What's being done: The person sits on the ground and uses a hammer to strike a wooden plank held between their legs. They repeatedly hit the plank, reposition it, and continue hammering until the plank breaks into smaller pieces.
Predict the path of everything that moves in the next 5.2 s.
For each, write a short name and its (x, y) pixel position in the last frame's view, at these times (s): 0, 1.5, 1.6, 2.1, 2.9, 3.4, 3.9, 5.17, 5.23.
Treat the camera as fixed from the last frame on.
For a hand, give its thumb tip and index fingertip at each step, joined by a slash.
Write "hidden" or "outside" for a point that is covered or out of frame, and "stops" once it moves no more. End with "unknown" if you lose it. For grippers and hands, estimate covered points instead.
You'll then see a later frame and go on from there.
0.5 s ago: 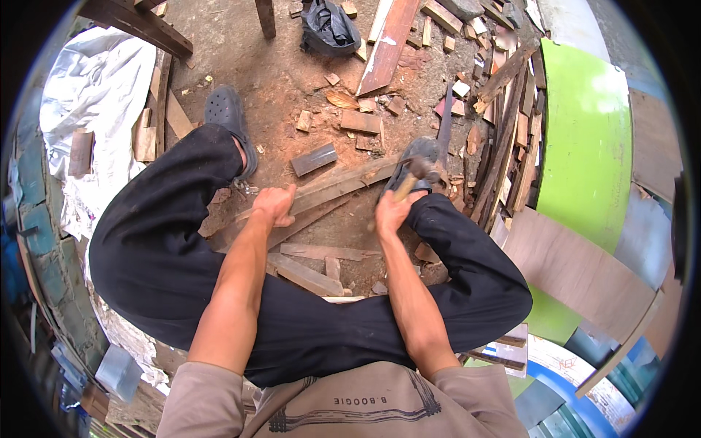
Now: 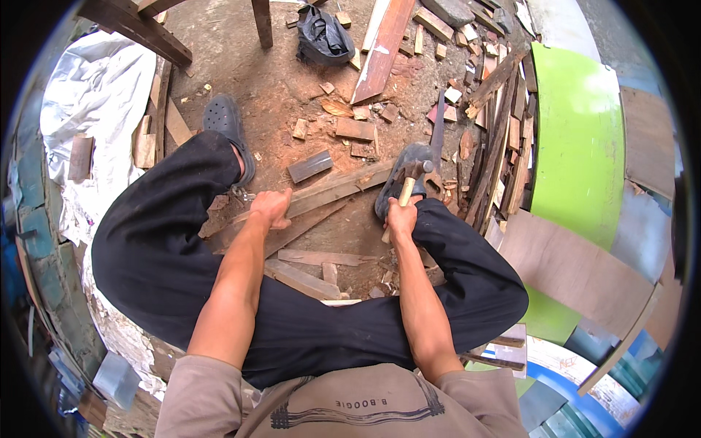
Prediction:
claw hammer with wooden handle: (407, 189) (388, 171) (387, 166) (374, 171) (403, 151) (409, 146) (405, 144) (358, 175) (357, 174)
left hand: (285, 222)/(283, 197) (283, 200)/(282, 181) (283, 199)/(281, 183) (293, 202)/(282, 188) (305, 226)/(285, 187) unknown
right hand: (390, 201)/(393, 204) (378, 186)/(386, 187) (377, 182)/(386, 181) (369, 185)/(376, 188) (398, 159)/(400, 158) (401, 157)/(401, 159) (396, 156)/(395, 161) (355, 185)/(366, 174) (356, 186)/(367, 175)

